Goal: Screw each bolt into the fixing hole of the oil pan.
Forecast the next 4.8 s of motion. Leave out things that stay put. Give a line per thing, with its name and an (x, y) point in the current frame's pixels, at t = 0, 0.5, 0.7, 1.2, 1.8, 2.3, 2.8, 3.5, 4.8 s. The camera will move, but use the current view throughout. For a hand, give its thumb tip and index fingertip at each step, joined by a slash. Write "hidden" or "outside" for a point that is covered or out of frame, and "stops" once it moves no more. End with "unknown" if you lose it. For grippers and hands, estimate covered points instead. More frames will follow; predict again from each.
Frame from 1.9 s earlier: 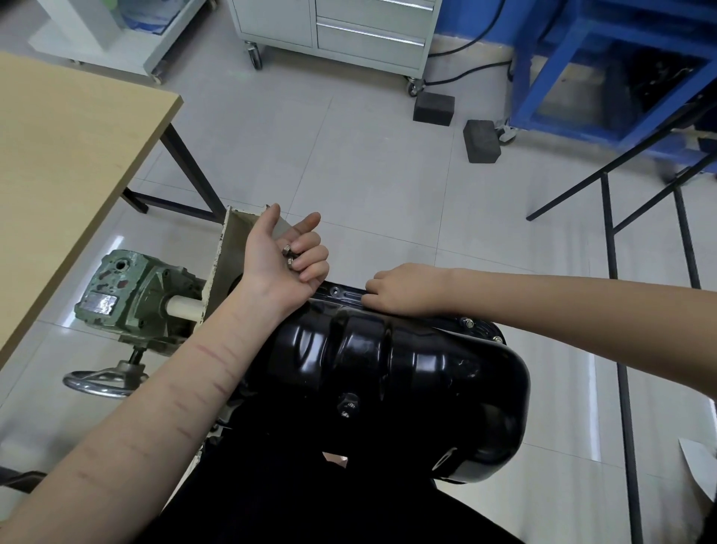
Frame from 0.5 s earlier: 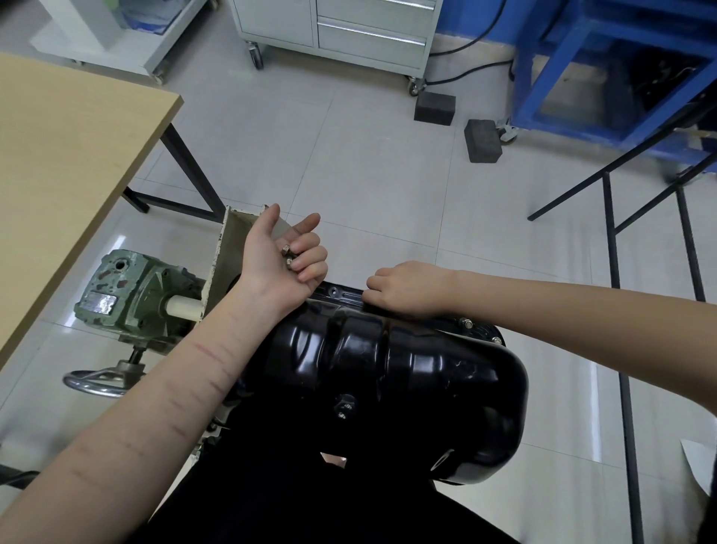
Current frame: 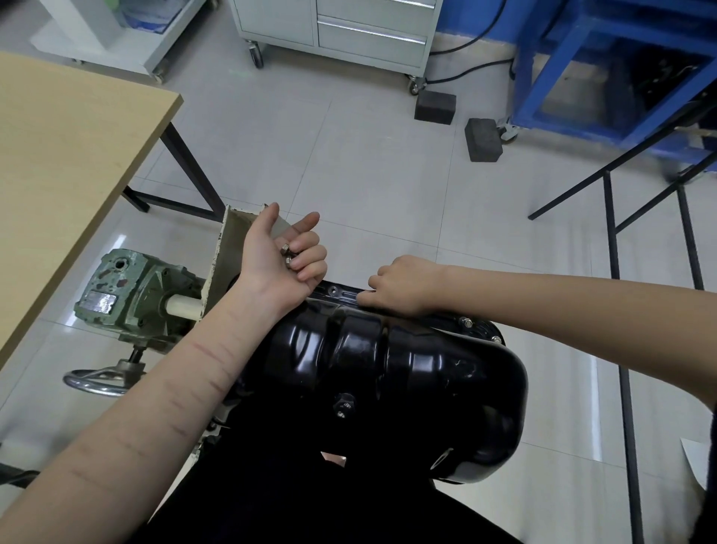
silver flange bolt: hidden hidden hidden (386, 283) (381, 278) (382, 287) (371, 297) hidden hidden
left hand: (281, 203)/(315, 218) (205, 232)/(233, 259) (237, 270)/(257, 294) (264, 259)/(272, 288) (277, 262)/(279, 287) (308, 259)/(299, 284) (306, 258)/(299, 280) (306, 260)/(302, 280) (294, 219)/(313, 234)
right hand: (374, 289)/(358, 287) (377, 292)/(368, 291) (376, 295)/(367, 294) (386, 277)/(388, 281) (381, 270)/(385, 273) (382, 290)/(382, 290) (374, 291)/(372, 289) (371, 289)/(362, 290) (366, 294)/(367, 286)

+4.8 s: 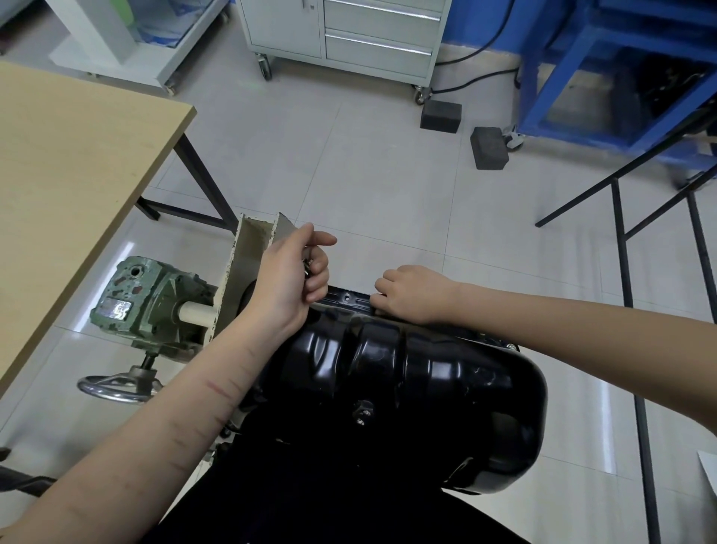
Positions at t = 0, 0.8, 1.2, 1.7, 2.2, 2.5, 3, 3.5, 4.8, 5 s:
handful of silver bolts: (307, 266) (306, 267) (305, 267) (295, 267) (289, 268) (284, 267) (290, 267) (290, 266) (281, 269) (281, 266)
silver flange bolt: hidden hidden hidden hidden hidden (333, 213) (429, 313) hidden (432, 317) (432, 317)
left hand: (311, 227)/(330, 242) (313, 229)/(330, 243) (313, 229)/(330, 243) (296, 222)/(328, 232) (276, 224)/(309, 228) (299, 245)/(317, 226) (307, 249)/(320, 225) (310, 249)/(324, 226) (272, 225)/(321, 225) (278, 226)/(313, 223)
right hand: (380, 302)/(380, 293) (366, 299)/(371, 284) (379, 296)/(372, 285) (358, 280)/(371, 272) (298, 253)/(276, 243) (338, 219)/(336, 212) (430, 314)/(430, 306) (429, 312)/(427, 306) (294, 258)/(285, 252) (307, 218)/(300, 216)

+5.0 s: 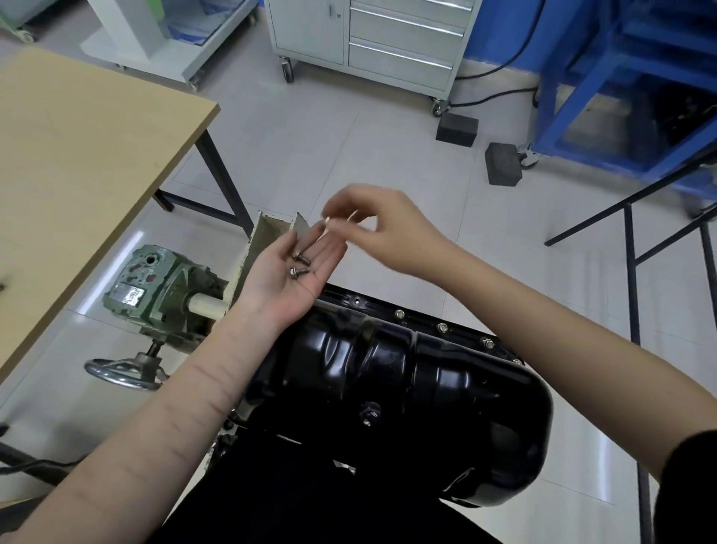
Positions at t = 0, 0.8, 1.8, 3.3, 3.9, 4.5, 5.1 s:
handful of silver bolts: (299, 265) (291, 250) (295, 248) (251, 279) (249, 278) (251, 277) hidden
silver flange bolt: (327, 222) hidden (357, 300) stops
left hand: (299, 226)/(333, 225) (294, 228)/(314, 227) (302, 237)/(313, 235) (255, 265)/(258, 254) (242, 266)/(251, 257) (249, 266)/(256, 252) (253, 252)/(260, 267)
right hand: (329, 220)/(323, 218) (349, 288)/(346, 285) (311, 195)/(304, 216) (310, 277)/(307, 278) (301, 275)/(295, 274) (307, 276)/(297, 273) (285, 261)/(317, 272)

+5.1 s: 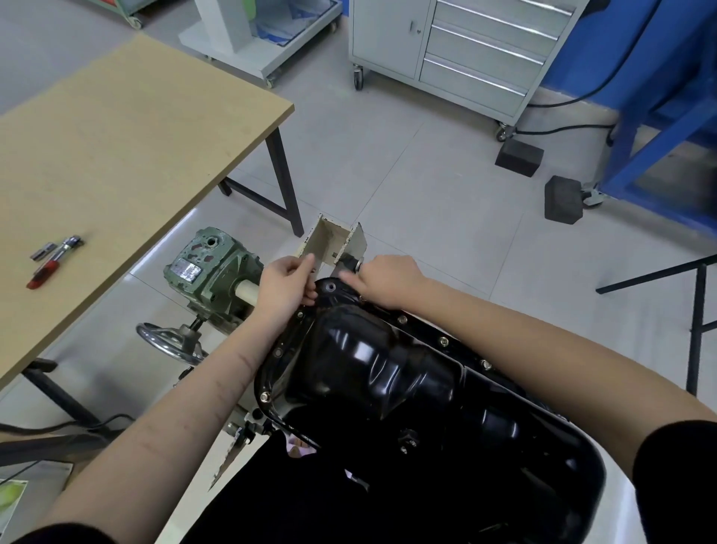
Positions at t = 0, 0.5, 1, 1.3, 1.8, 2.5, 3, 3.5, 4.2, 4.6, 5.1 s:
silver flange bolt: hidden (304, 247) (329, 278) (328, 281) hidden hidden hidden hidden (325, 280) hidden hidden
left hand: (311, 255)/(315, 270) (307, 218)/(323, 236) (292, 279)/(299, 288) (302, 278)/(310, 286) (306, 281)/(315, 286) (306, 286)/(314, 289) (307, 286)/(315, 290) (308, 286)/(316, 290) (307, 287)/(316, 289) stops
right hand: (339, 268)/(366, 284) (306, 244)/(298, 252) (332, 277)/(330, 276) (329, 277)/(331, 276) (331, 278)/(330, 278) (331, 278)/(323, 278) (323, 271)/(321, 272) (324, 268)/(323, 272) (328, 282)/(320, 279) (324, 275)/(329, 273) (318, 284)/(327, 271)

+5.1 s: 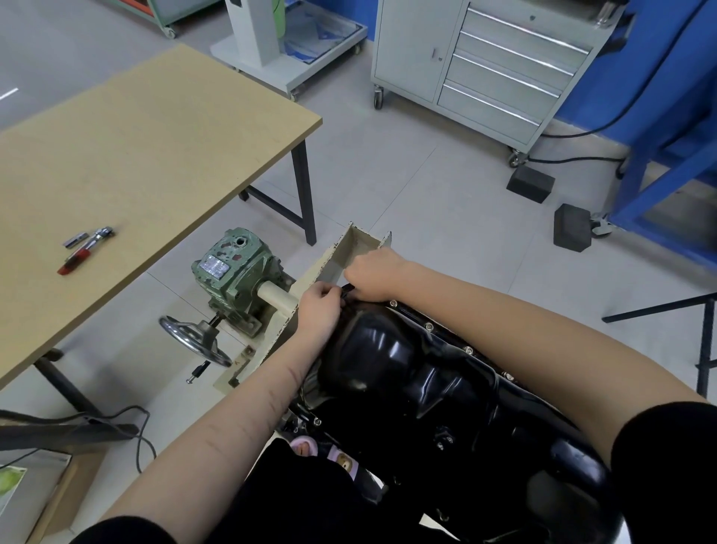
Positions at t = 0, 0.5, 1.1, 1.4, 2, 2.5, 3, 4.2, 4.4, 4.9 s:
handful of silver bolts: hidden hidden (325, 315) (301, 312) hidden hidden hidden hidden hidden hidden
left hand: (334, 292)/(344, 294) (336, 290)/(342, 293) (310, 292)/(316, 295) (286, 279)/(294, 285) (331, 295)/(338, 294) (339, 294)/(343, 304) stops
right hand: (347, 285)/(355, 274) (355, 275)/(360, 281) (405, 243)/(420, 277) (391, 279)/(399, 307) (351, 288)/(370, 282) (363, 279)/(369, 275) (362, 283)/(369, 287) (365, 273)/(365, 268) (364, 275)/(363, 270) (364, 277)/(365, 276)

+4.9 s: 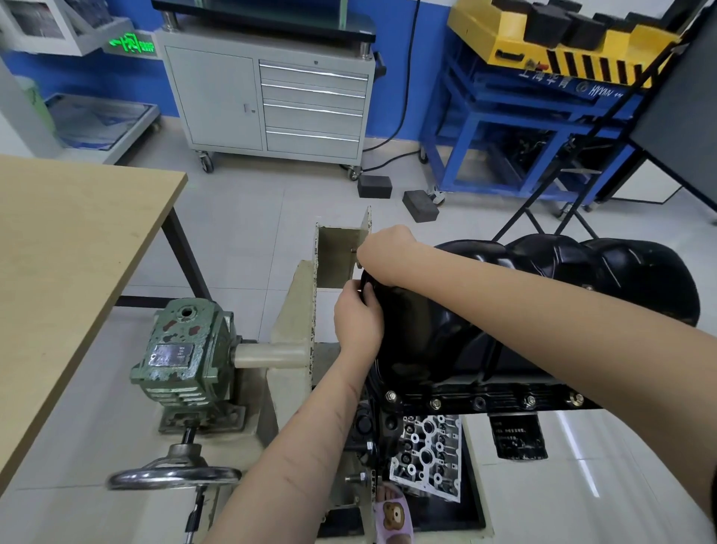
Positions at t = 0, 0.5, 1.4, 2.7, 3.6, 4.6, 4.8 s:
left hand: (364, 282)/(370, 291) (364, 282)/(369, 290) (364, 283)/(369, 288) (362, 283)/(369, 288) (380, 264)/(376, 257) (361, 270)/(368, 276) (361, 268)/(368, 275)
right hand: (380, 253)/(373, 256) (378, 258)/(373, 258) (379, 255)/(371, 252) (381, 253)/(378, 260) (376, 247)/(385, 243) (370, 251)/(356, 252) (375, 257)/(365, 259)

